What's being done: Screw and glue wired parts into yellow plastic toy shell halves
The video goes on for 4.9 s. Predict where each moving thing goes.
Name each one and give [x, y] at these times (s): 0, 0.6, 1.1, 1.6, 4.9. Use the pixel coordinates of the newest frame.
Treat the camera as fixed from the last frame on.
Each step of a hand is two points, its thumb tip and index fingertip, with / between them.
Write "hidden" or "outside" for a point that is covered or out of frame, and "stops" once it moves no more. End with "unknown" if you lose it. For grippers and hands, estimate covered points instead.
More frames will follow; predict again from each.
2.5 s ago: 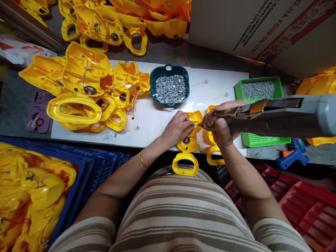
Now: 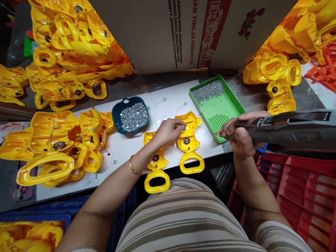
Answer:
grey electric screwdriver: [286, 132] [306, 97] [286, 88] [282, 88] [264, 122]
left hand: [183, 126]/[186, 126] [182, 130]/[183, 126] [187, 128]/[187, 125] stops
right hand: [237, 130]/[239, 123] [254, 100]/[255, 96] [244, 92]/[244, 90] [241, 92]/[243, 92] [228, 129]/[230, 113]

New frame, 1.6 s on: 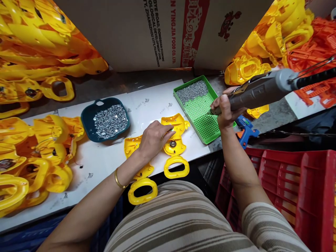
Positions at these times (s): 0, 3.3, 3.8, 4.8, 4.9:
grey electric screwdriver: [257, 92] [243, 129] [235, 158] [212, 167] [214, 169]
yellow toy shell half with handle: [175, 145] [171, 148] [173, 152] stops
left hand: [173, 132]/[173, 129] [175, 130]/[174, 125] [165, 160]/[162, 152] [137, 146]/[132, 139] [123, 134]/[120, 130]
right hand: [222, 95]/[224, 94] [211, 136]/[212, 119] [215, 158]/[219, 143] [211, 168]/[211, 154] [213, 172]/[212, 158]

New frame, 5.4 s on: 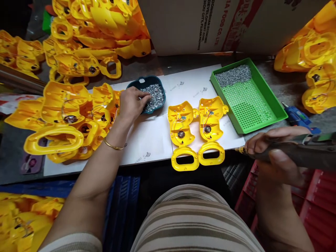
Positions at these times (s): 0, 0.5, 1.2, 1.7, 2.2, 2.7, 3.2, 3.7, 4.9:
grey electric screwdriver: [297, 152] [299, 146] [278, 151] [275, 152] [297, 138] [287, 122] [290, 118] hidden outside
left hand: [151, 96]/[149, 94] [204, 146]/[209, 138] [210, 153]/[213, 140] [210, 153]/[215, 140] [215, 162]/[213, 146] [209, 166]/[211, 147] [208, 165]/[212, 148] [221, 173]/[217, 151] [147, 92]/[152, 89]
right hand: [269, 152]/[273, 135] [284, 152]/[278, 132] [278, 160]/[264, 138] [258, 154]/[247, 135] [272, 137]/[264, 119] [249, 123]/[251, 111] [236, 127]/[239, 118] unknown

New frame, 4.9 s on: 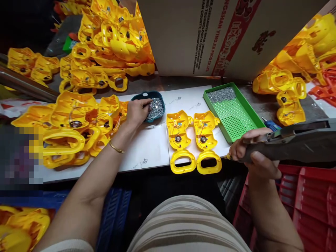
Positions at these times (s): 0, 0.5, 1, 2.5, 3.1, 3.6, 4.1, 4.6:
grey electric screwdriver: [291, 147] [275, 146] [262, 149] [257, 125] [251, 129] [246, 133] [242, 142] [247, 146]
yellow toy shell half with handle: [206, 141] [206, 141] [206, 141] [205, 138] [203, 139] [200, 141] [196, 142] [196, 142]
left hand: [149, 105]/[154, 102] [194, 150]/[196, 138] [200, 158]/[199, 138] [209, 176]/[211, 157] [205, 172]/[213, 159] [206, 157]/[201, 147] [159, 112]/[160, 111] [153, 111]/[152, 111]
right hand: [253, 154]/[247, 138] [256, 151]/[251, 134] [247, 155]/[241, 138] [219, 134]/[217, 122] unknown

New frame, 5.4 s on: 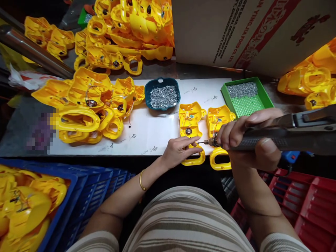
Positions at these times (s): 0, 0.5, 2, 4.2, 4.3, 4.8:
grey electric screwdriver: [284, 136] [278, 134] [243, 102] [257, 121] [254, 122] [244, 115]
left hand: [201, 149]/[201, 140] [200, 149]/[202, 147] [197, 165]/[199, 151] [194, 151]/[186, 133] [194, 150]/[186, 134] [196, 152]/[187, 133]
right hand: [262, 143]/[258, 126] [253, 142]/[242, 128] [204, 117]/[203, 109] [335, 140]/[249, 106] [329, 131]/[247, 106] [230, 121]/[228, 101]

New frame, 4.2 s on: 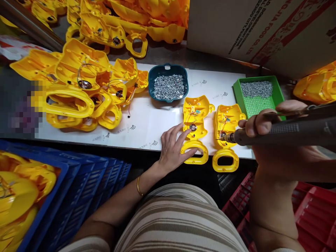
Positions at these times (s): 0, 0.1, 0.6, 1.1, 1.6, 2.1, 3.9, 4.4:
grey electric screwdriver: [291, 130] [290, 131] [282, 122] [267, 109] [260, 109] [258, 109] [321, 141] outside
left hand: [197, 149]/[191, 130] [196, 149]/[190, 130] [198, 151]/[191, 130] [197, 150]/[191, 129] [197, 149]/[190, 130] [195, 148]/[190, 129] [199, 128]/[198, 127] [194, 126]/[195, 126]

